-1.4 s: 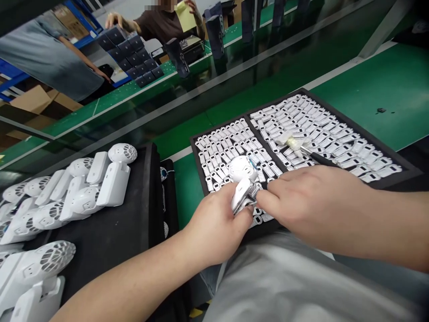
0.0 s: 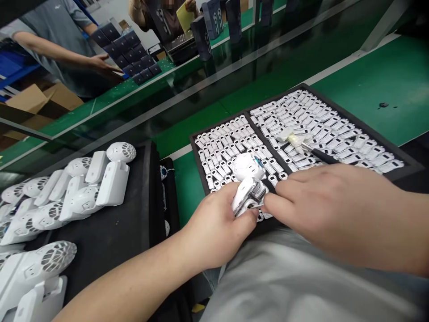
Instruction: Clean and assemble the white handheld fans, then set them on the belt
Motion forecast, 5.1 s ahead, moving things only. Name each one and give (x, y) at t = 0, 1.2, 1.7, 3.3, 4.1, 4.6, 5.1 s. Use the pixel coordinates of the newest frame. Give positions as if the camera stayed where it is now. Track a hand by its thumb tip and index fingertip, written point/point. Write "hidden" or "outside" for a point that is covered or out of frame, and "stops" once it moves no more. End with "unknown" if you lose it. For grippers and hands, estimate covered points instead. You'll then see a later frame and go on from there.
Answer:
white handheld fan: (248, 183) (248, 185) (239, 178) (209, 74) stops
white handheld fan: (117, 174) (117, 174) (117, 174) hidden (234, 155) (227, 159) (207, 155)
thin metal pry tool: hidden hidden (275, 161) hidden hidden hidden (261, 186)
small white cover plate: hidden hidden hidden (265, 181) (240, 171) (235, 174) (214, 167)
left hand: (252, 211)/(252, 210) (251, 211)/(249, 213) (255, 203)/(244, 190) unknown
right hand: (298, 211)/(291, 219) (281, 214)/(284, 217) (281, 166)/(284, 169) (271, 180)/(261, 181) (236, 177)/(242, 167) (232, 176)/(232, 168) (306, 143)/(304, 148)

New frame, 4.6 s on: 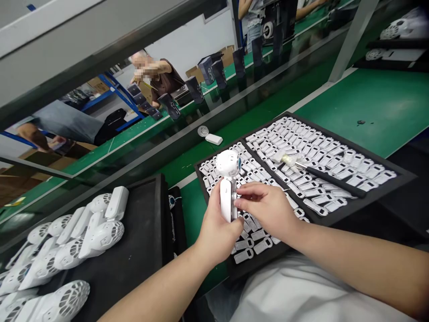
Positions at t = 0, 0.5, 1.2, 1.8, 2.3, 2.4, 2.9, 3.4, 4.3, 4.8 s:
white handheld fan: (229, 186) (211, 186) (207, 183) (195, 179) (198, 181) (199, 188) (217, 196) (181, 162) stops
white handheld fan: (114, 204) (114, 204) (114, 204) (114, 204) (114, 204) (114, 204) (114, 204) (114, 204) (114, 221) (131, 199)
padded hammer with black handle: (307, 168) (299, 166) (295, 172) (278, 204) (253, 211) (250, 212) (299, 173) stops
small white cover plate: (237, 199) (217, 194) (212, 190) (207, 192) (208, 193) (209, 198) (223, 208) hidden hidden hidden
small white cover plate: hidden hidden hidden hidden hidden hidden hidden hidden (273, 212) (270, 202)
left hand: (244, 221)/(226, 181) (226, 211)/(221, 182) (220, 204)/(216, 179) (217, 213)/(209, 183) (216, 214)/(211, 185) (222, 216)/(215, 187) (220, 188)/(224, 192) (155, 157)/(140, 151) (106, 204)/(52, 191) (136, 198)/(136, 201)
right hand: (234, 201)/(234, 193) (301, 163)/(301, 167) (297, 170)/(295, 170) (267, 214)/(261, 218) unknown

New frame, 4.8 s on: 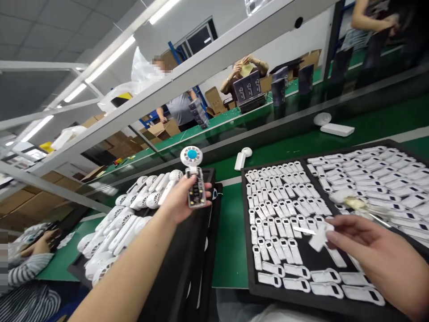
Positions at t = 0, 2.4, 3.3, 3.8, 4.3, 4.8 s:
white handheld fan: (194, 177) (267, 181) (250, 156) stops
white handheld fan: hidden (179, 184) (171, 181) (189, 191) (202, 180) (290, 199)
padded hammer with black handle: (369, 212) (315, 256) (382, 216) stops
small white cover plate: (321, 236) (269, 199) hidden hidden hidden hidden
small white cover plate: hidden hidden hidden (313, 239) (304, 233) (294, 218)
left hand: (201, 178)/(198, 180) (262, 196)/(268, 191) (181, 189)/(168, 185) (181, 189)/(184, 186) (201, 179)/(206, 182) (312, 244)/(286, 192)
right hand: (322, 232)/(324, 228) (326, 272)/(325, 288) (315, 252)/(291, 245) (320, 241)/(308, 232) (302, 229)/(301, 218) (293, 217)/(294, 211)

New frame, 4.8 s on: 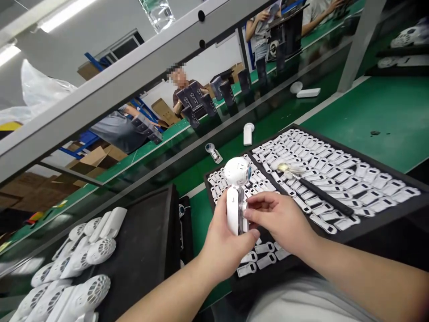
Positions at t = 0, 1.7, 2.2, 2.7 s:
white handheld fan: (237, 195) (212, 187) (212, 189) (218, 187)
padded hammer with black handle: (301, 180) (252, 237) (299, 180) (266, 224)
small white cover plate: (245, 211) (212, 203) (213, 196) (220, 200)
left hand: (260, 228)/(236, 189) (203, 201)/(210, 191) (224, 207)/(218, 193) (205, 188)/(223, 195)
right hand: (242, 211)/(245, 204) (266, 248)/(274, 258) (305, 185)/(311, 192) (283, 237)/(285, 245)

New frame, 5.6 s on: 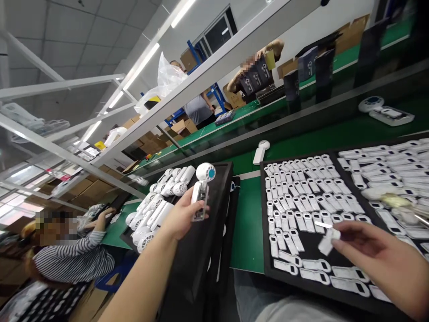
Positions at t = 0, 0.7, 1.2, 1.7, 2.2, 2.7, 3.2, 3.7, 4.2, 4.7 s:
white handheld fan: (202, 191) (303, 188) (289, 183) (285, 174) (275, 181) (286, 181) (288, 179) (275, 177) (266, 166) (255, 142)
padded hammer with black handle: (410, 209) (410, 209) (424, 216) (372, 238) (355, 258) (422, 217) (413, 265) (399, 227) outside outside
small white cover plate: (329, 241) (310, 206) (291, 195) (289, 192) (278, 191) (286, 190) (289, 191) (277, 187) hidden hidden
left hand: (206, 202)/(205, 189) (316, 231)/(294, 181) (301, 212)/(292, 188) (298, 211)/(286, 177) (267, 181)/(278, 176) (295, 205)/(292, 185) (280, 177)/(294, 184) (292, 205)/(291, 188) (273, 168)/(274, 173) (216, 156)/(209, 146)
right hand: (329, 237)/(331, 229) (309, 206)/(310, 202) (422, 220)/outside (365, 235)/(352, 242) (343, 259)/(333, 262) outside (371, 257)/(363, 261) (408, 244)/(419, 259) (393, 244)/(385, 241) (352, 246)/(341, 240)

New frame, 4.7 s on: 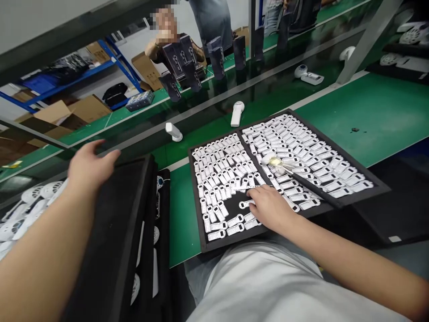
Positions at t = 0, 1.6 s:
left hand: (120, 154)/(104, 143) (100, 215)/(101, 196)

